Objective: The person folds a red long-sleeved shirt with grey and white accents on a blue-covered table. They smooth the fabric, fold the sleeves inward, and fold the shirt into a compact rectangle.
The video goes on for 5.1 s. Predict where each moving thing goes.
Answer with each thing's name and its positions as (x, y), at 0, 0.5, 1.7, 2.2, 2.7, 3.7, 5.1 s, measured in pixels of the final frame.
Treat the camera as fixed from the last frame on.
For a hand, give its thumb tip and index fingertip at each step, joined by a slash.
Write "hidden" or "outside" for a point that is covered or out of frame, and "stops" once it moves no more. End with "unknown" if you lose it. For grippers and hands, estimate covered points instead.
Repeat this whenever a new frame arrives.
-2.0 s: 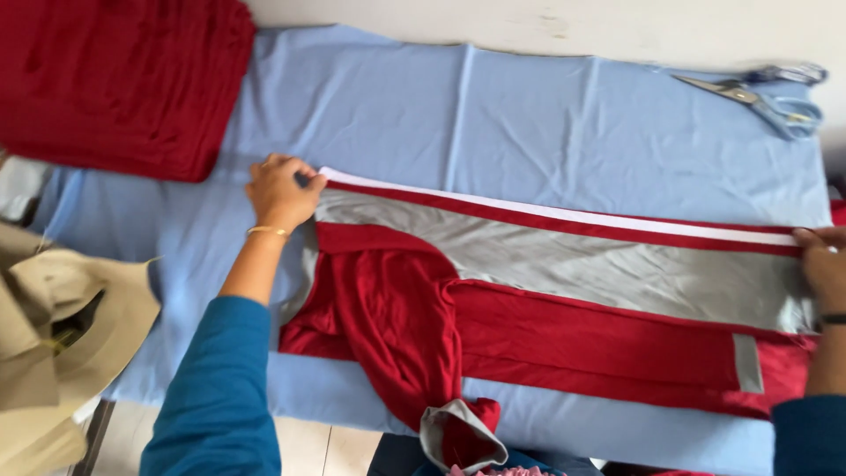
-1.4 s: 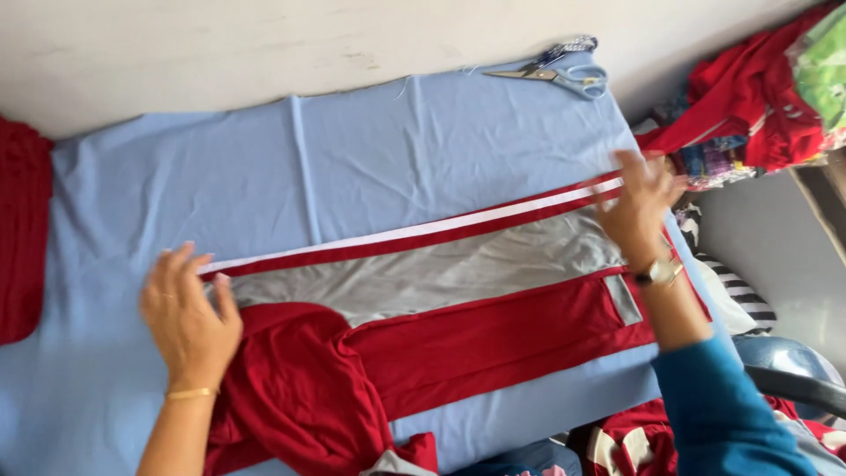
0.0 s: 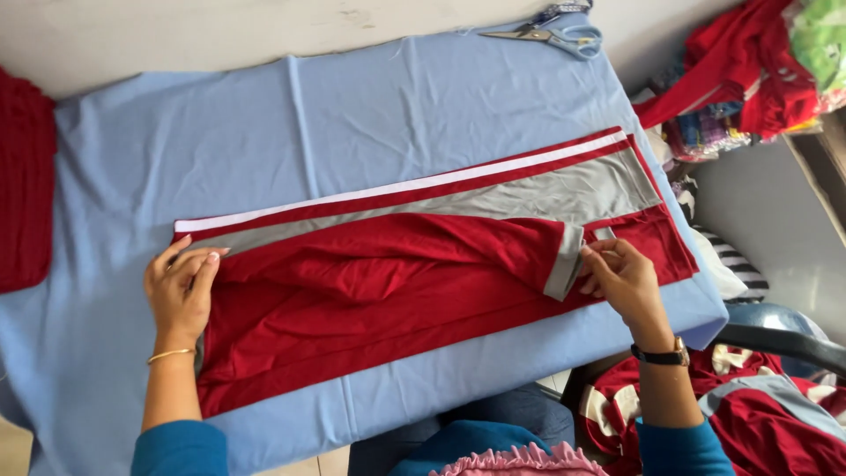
red long-sleeved shirt with grey and white accents: (430, 271) (435, 272) (433, 271) (440, 266) (444, 272) (449, 280) (451, 280)
left hand: (211, 257)/(225, 267) (222, 259)/(227, 271) (221, 258)/(229, 267) (234, 257)/(232, 267) (205, 246)/(229, 272) (207, 255)/(223, 284) (198, 257)/(222, 286)
right hand: (585, 248)/(591, 254) (571, 255)/(588, 276) (559, 234)/(587, 240) (621, 177)/(594, 171) (819, 293)/(792, 297) (591, 237)/(584, 213) (428, 234)/(430, 242)

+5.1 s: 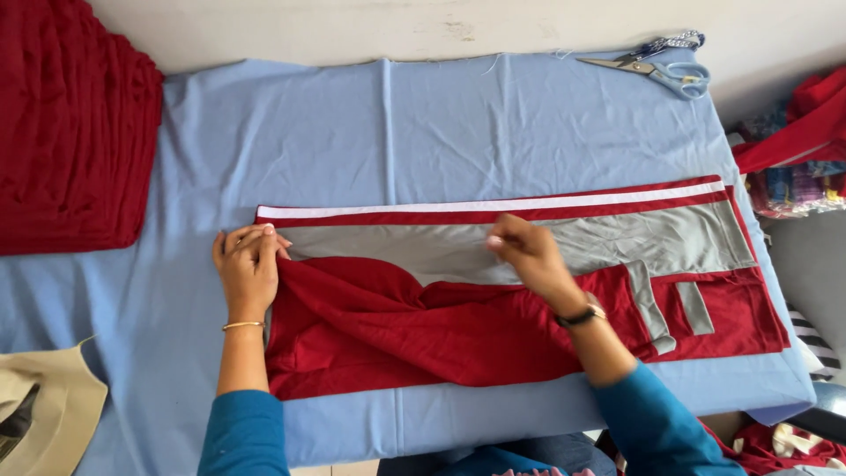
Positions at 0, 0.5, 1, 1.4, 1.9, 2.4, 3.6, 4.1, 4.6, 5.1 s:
red long-sleeved shirt with grey and white accents: (502, 294) (454, 300) (454, 288) (471, 285) (482, 287) (496, 294) (502, 277) (495, 271) (530, 280) (528, 283)
left hand: (270, 232)/(285, 262) (239, 231)/(258, 261) (243, 228)/(260, 257) (241, 224)/(260, 255) (256, 223)/(270, 249) (298, 219)/(276, 243) (459, 274)/(440, 227) (548, 260)/(557, 246) (653, 251)/(664, 214) (643, 235)/(646, 222)
right hand: (492, 245)/(492, 253) (587, 463)/outside (635, 276)/(652, 285) (603, 295)/(636, 313) (713, 265)/(689, 273) (649, 249)/(680, 270) (608, 237)/(629, 199) (658, 237)/(668, 239) (684, 252)/(686, 244) (668, 234)/(667, 228)

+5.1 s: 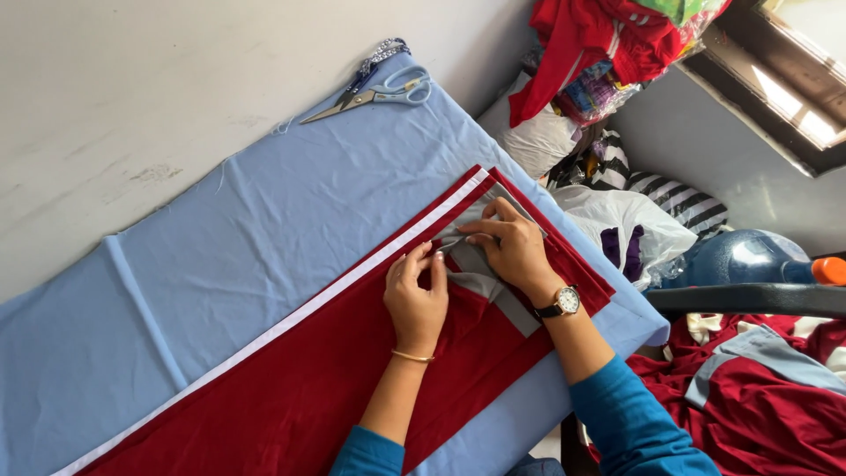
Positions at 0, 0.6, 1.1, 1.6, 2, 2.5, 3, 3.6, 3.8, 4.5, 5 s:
red long-sleeved shirt with grey and white accents: (360, 368) (354, 372) (355, 371) (354, 375) (343, 383) (345, 378) (350, 379) (346, 373) (336, 386) (335, 394) (303, 431)
left hand: (437, 257)/(431, 245) (430, 259)/(430, 252) (432, 257)/(432, 253) (433, 259)/(430, 257) (444, 271)/(432, 250) (478, 272)/(465, 224) (517, 320)/(490, 253) (501, 295)/(498, 270) (518, 322)/(506, 281) (412, 313)/(400, 273) (407, 310)/(424, 273)
right hand: (467, 235)/(462, 231) (494, 227)/(497, 233) (445, 256)/(441, 255) (465, 235)/(465, 238) (565, 436)/(573, 451) (460, 382)/(448, 338) (524, 272)/(516, 250) (553, 250)/(531, 259) (524, 266)/(498, 250) (501, 265)/(550, 243) (464, 303)/(442, 266)

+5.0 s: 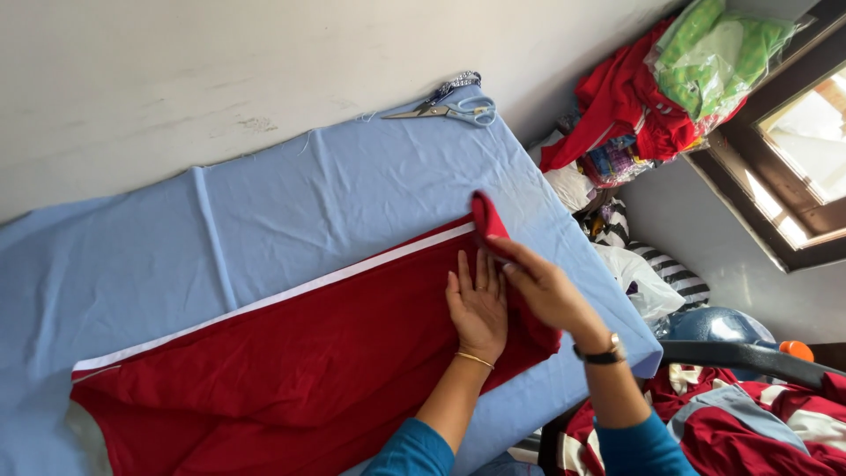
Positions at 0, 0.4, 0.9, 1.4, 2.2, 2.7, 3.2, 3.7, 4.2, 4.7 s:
red long-sleeved shirt with grey and white accents: (330, 360) (323, 365) (327, 353) (331, 343) (324, 349) (319, 354) (262, 373) (259, 383) (269, 385) (276, 316)
left hand: (446, 274)/(460, 253) (427, 288)/(449, 272) (436, 286)/(405, 265) (429, 320)/(399, 278) (442, 333)/(421, 300) (482, 275)/(431, 267) (202, 396)/(214, 363) (158, 412)/(162, 380) (193, 327)/(161, 329) (84, 366)/(57, 365)
right hand: (505, 270)/(491, 236) (447, 312)/(436, 266) (464, 266)/(451, 229) (446, 295)/(446, 245) (495, 340)/(509, 294) (475, 335)/(476, 341) (442, 357)/(428, 355) (429, 364)/(421, 369) (336, 324)/(354, 315) (418, 336)/(439, 325)

